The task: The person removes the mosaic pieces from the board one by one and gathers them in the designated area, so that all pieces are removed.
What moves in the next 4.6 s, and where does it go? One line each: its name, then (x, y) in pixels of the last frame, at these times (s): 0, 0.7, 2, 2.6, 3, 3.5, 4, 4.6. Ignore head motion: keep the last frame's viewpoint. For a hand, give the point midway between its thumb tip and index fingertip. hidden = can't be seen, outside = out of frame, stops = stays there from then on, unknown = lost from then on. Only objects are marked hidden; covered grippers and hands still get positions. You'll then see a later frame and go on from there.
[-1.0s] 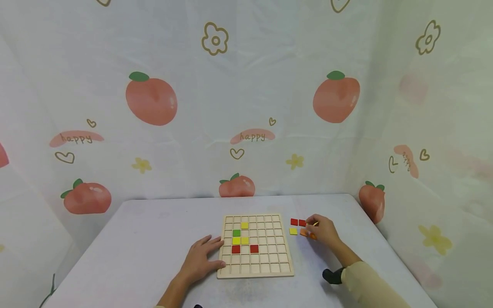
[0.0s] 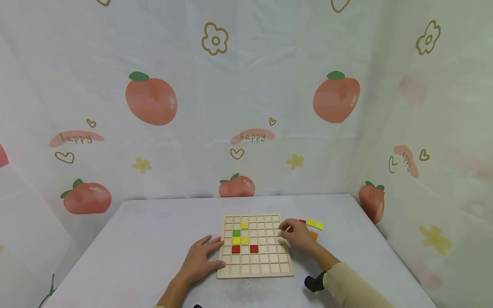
red square tile: (254, 249) (254, 249) (254, 249) (253, 248) (256, 247) (272, 241) (293, 235) (309, 235)
right hand: (278, 233) (265, 238) (253, 251) (252, 249) (255, 248) (271, 241) (292, 236) (309, 236)

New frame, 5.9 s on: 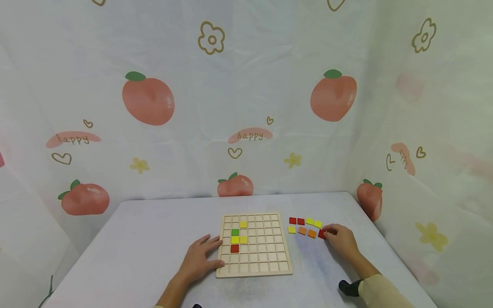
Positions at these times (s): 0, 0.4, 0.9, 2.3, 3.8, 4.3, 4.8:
right hand: (324, 235) (322, 232) (310, 226) (260, 227) (240, 244) stops

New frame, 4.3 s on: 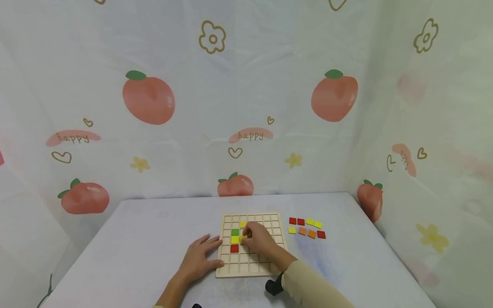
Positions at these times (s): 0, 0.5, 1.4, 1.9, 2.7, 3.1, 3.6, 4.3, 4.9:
yellow square tile: (243, 239) (245, 239) (262, 236) (276, 233) (292, 237) (294, 242) stops
right hand: (239, 241) (241, 240) (260, 236) (274, 235) (291, 239) (293, 242) (295, 236) (283, 227) (272, 225)

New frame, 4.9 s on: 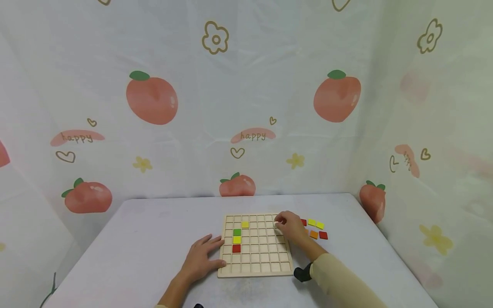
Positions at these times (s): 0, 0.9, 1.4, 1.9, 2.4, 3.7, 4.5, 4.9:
yellow square tile: (246, 225) (246, 225) (246, 225) (246, 225) (245, 225) (247, 225) (257, 226) (265, 226)
right hand: (274, 225) (255, 227) (246, 229) (242, 229) (243, 229) (246, 226) (255, 227) (263, 228)

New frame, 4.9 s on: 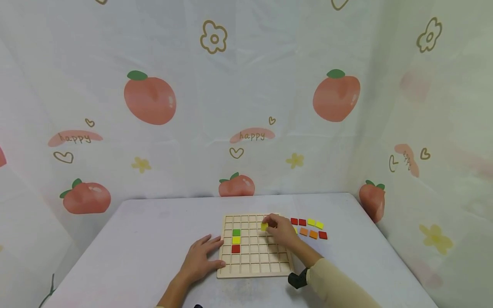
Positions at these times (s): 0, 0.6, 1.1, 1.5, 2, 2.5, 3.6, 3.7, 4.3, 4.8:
yellow square tile: (264, 227) (278, 231) (296, 232) (303, 239) (309, 243) stops
right hand: (262, 228) (277, 231) (294, 233) (304, 240) (309, 244) (309, 242) (275, 223) (272, 222) (258, 222) (246, 227)

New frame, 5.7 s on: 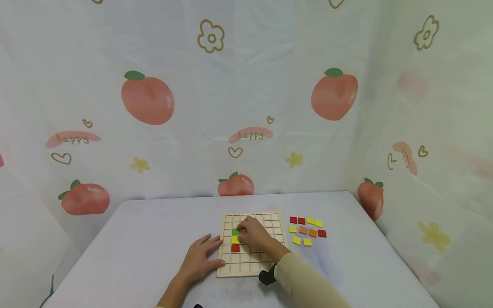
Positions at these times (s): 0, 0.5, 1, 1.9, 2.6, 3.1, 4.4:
green square tile: (236, 232) (236, 232) (236, 232) (235, 231) (235, 231) (238, 230) (268, 220)
right hand: (235, 236) (235, 236) (235, 235) (235, 233) (233, 231) (236, 230) (266, 221)

